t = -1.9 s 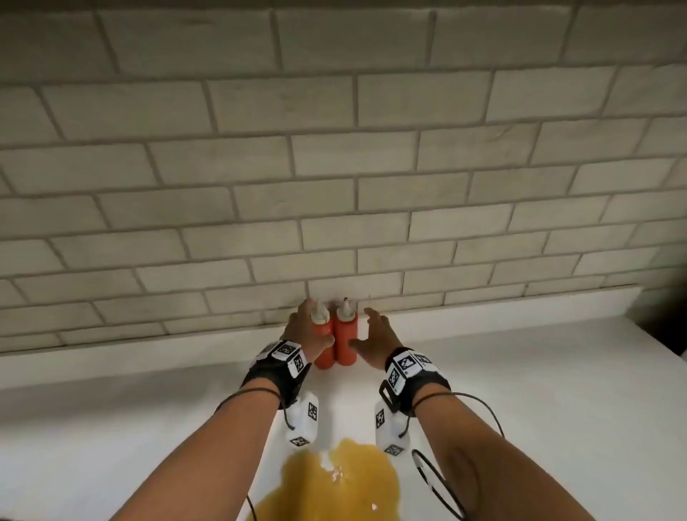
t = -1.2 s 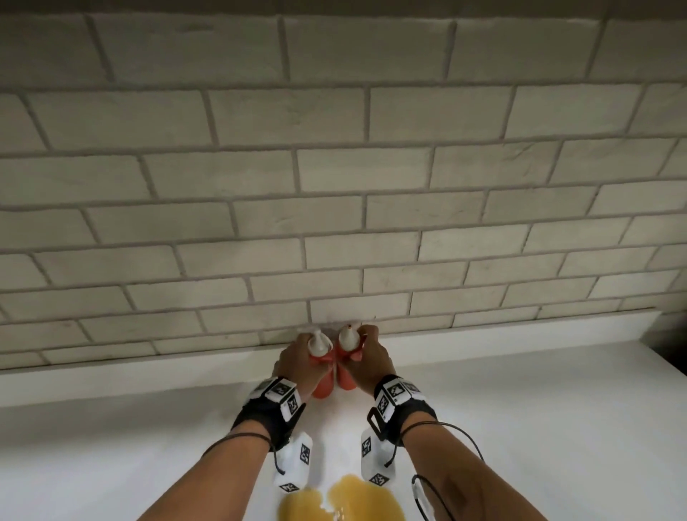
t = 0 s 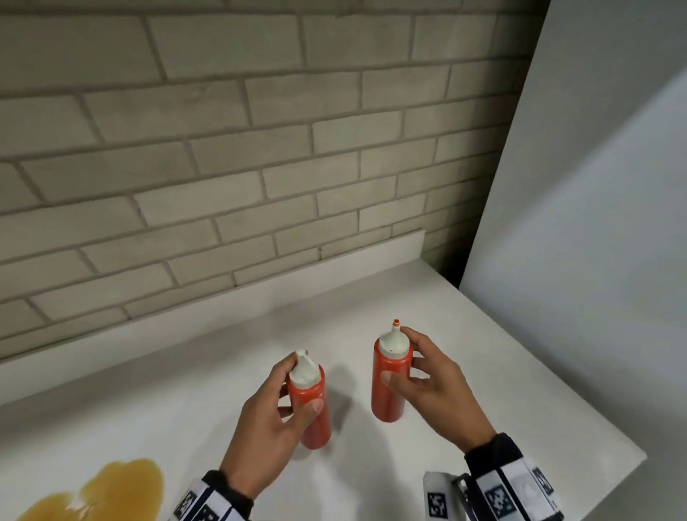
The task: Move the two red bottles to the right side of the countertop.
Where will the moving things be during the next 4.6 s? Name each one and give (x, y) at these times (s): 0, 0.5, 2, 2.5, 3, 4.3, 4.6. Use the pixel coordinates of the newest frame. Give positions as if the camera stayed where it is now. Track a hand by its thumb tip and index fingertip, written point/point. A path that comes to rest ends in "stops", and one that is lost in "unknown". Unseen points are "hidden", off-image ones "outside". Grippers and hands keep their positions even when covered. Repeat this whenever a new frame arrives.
red squeeze bottle: (310, 403) (350, 279) (343, 270) stops
red squeeze bottle: (391, 376) (387, 278) (363, 266) stops
left hand: (316, 405)/(307, 357) (367, 270)/(356, 252) (349, 343)/(341, 320) unknown
right hand: (386, 378)/(392, 333) (385, 273)/(387, 248) (404, 358)/(400, 343) unknown

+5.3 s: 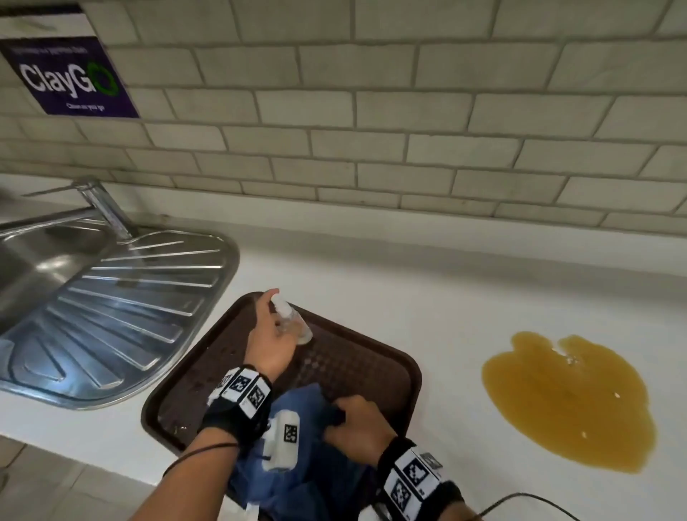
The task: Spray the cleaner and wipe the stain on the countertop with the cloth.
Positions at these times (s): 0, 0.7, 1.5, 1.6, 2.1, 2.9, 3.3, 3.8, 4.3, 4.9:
small clear spray bottle: (292, 320) (468, 356) (596, 342) (593, 339) (553, 308) (469, 332) (462, 342) (479, 372) (512, 399) (499, 443)
blue cloth: (305, 453) outside outside outside outside (556, 332) (538, 336) (510, 370) (637, 399) outside
left hand: (297, 319)/(280, 290) (490, 355)/(492, 326) (617, 344)/(618, 324) (615, 344)/(614, 325) (569, 310)/(570, 293) (484, 330)/(486, 307) (480, 343)/(483, 321) (505, 373)/(503, 347) (542, 403)/(536, 373) (528, 450)/(515, 407)
right hand: (325, 431)/(326, 432) outside/(581, 454) outside outside outside (547, 329)/(531, 325) (505, 340)/(505, 314) (490, 386)/(480, 354) (608, 402)/(600, 368) (653, 454)/(655, 415)

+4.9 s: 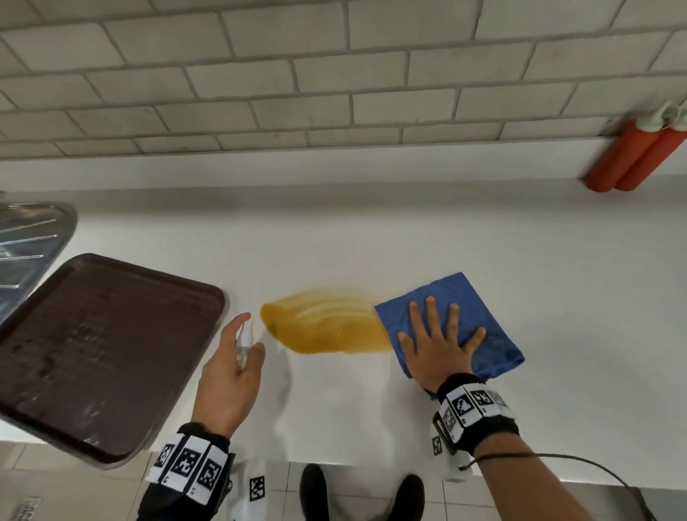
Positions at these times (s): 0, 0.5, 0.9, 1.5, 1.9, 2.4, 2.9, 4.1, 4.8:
small clear spray bottle: (244, 344) (202, 337) (184, 330) (208, 340) (255, 363) (294, 403) (292, 399) (181, 338) (163, 377)
blue cloth: (449, 331) (364, 302) (304, 307) (384, 338) (440, 374) (473, 382) (465, 379) (361, 318) (284, 292)
left hand: (257, 344)/(251, 312) (219, 339)/(216, 309) (200, 332)/(199, 302) (227, 342)/(224, 307) (273, 367)/(275, 332) (313, 404)/(315, 367) (311, 401)/(311, 363) (193, 336)/(192, 311) (179, 374)/(177, 347)
right hand: (401, 332)/(413, 301) (323, 305)/(337, 279) (268, 324)/(274, 293) (344, 342)/(355, 311) (396, 383)/(407, 344) (429, 390)/(436, 351) (416, 387)/(424, 348) (320, 322)/(332, 294) (252, 311)/(251, 292)

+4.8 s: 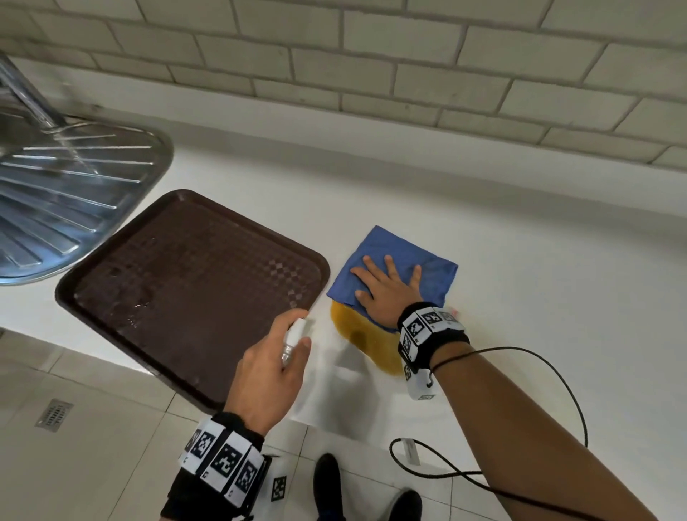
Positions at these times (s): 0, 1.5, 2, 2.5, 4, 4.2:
small clear spray bottle: (292, 341) (322, 374) (424, 391) (454, 427) (310, 376) (291, 380)
blue cloth: (392, 276) (439, 353) (606, 446) (559, 442) (452, 390) (443, 402)
left hand: (306, 340)/(308, 313) (337, 375)/(342, 346) (441, 396)/(449, 367) (469, 434)/(481, 406) (324, 375)/(331, 347) (306, 378)/(312, 350)
right hand: (357, 288)/(353, 267) (416, 369)/(411, 328) (583, 454)/(568, 398) (526, 453)/(521, 416) (412, 398)/(421, 360) (402, 406)/(411, 373)

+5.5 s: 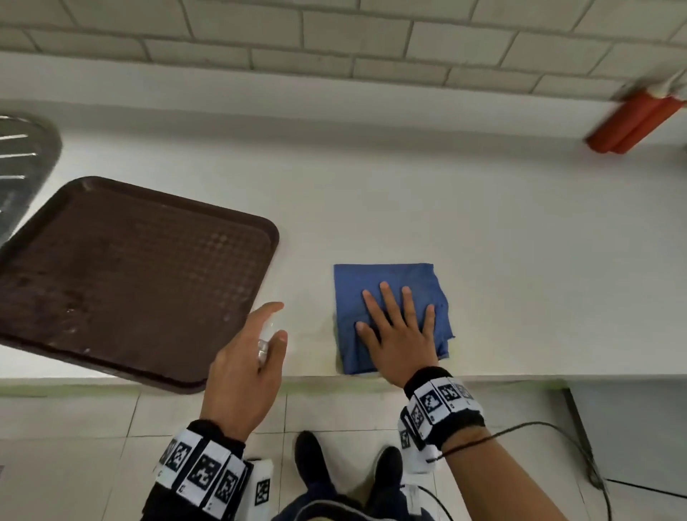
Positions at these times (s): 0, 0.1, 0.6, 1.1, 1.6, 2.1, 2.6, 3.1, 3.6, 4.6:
small clear spray bottle: (265, 339) (280, 339) (366, 333) (418, 329) (365, 343) (265, 377) (259, 367) (344, 358) (401, 349) (364, 365)
blue cloth: (392, 316) (396, 328) (505, 338) (547, 336) (479, 344) (351, 338) (338, 335) (486, 343) (463, 340) (482, 337)
left hand: (281, 334)/(281, 303) (295, 334)/(296, 302) (379, 331)/(378, 299) (429, 328)/(429, 308) (376, 340)/(378, 321) (279, 374)/(281, 347) (275, 363)/(276, 333) (359, 355)/(363, 330) (415, 349)/(419, 322) (378, 364)/(385, 337)
right hand: (360, 325)/(366, 292) (365, 341)/(371, 308) (480, 347)/(481, 317) (518, 342)/(517, 309) (444, 368)/(446, 334) (311, 359)/(321, 321) (304, 374)/(310, 332) (458, 381)/(460, 343) (424, 351)/(427, 319) (502, 307)/(502, 307)

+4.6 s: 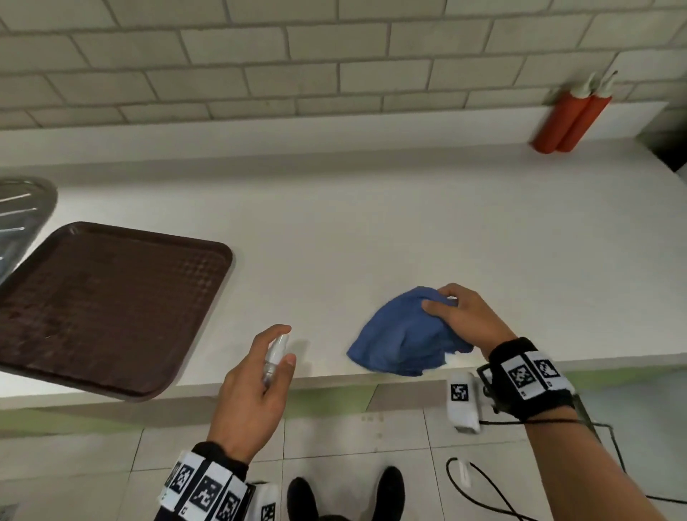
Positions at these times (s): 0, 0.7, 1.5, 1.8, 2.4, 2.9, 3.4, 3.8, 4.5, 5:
small clear spray bottle: (274, 358) (317, 355) (292, 324) (202, 343) (181, 368) (243, 354) (340, 337) (373, 330) (310, 305) (252, 249)
blue cloth: (410, 332) (438, 321) (435, 322) (319, 321) (312, 322) (335, 343) (418, 341) (494, 337) (414, 332) (348, 275)
left hand: (290, 357)/(293, 332) (331, 356)/(338, 332) (301, 321)/(304, 303) (217, 337)/(217, 310) (197, 364)/(198, 336) (259, 352)/(262, 324) (353, 336)/(357, 310) (387, 329)/(391, 305) (320, 303)/(318, 278) (259, 250)/(260, 232)
right hand: (423, 301)/(428, 302) (416, 312)/(423, 295) (406, 320)/(416, 291) (287, 328)/(298, 297) (275, 332)/(297, 297) (305, 384)/(318, 333) (382, 383)/(397, 331) (468, 380)/(477, 326) (379, 385)/(387, 319) (310, 289)/(327, 249)

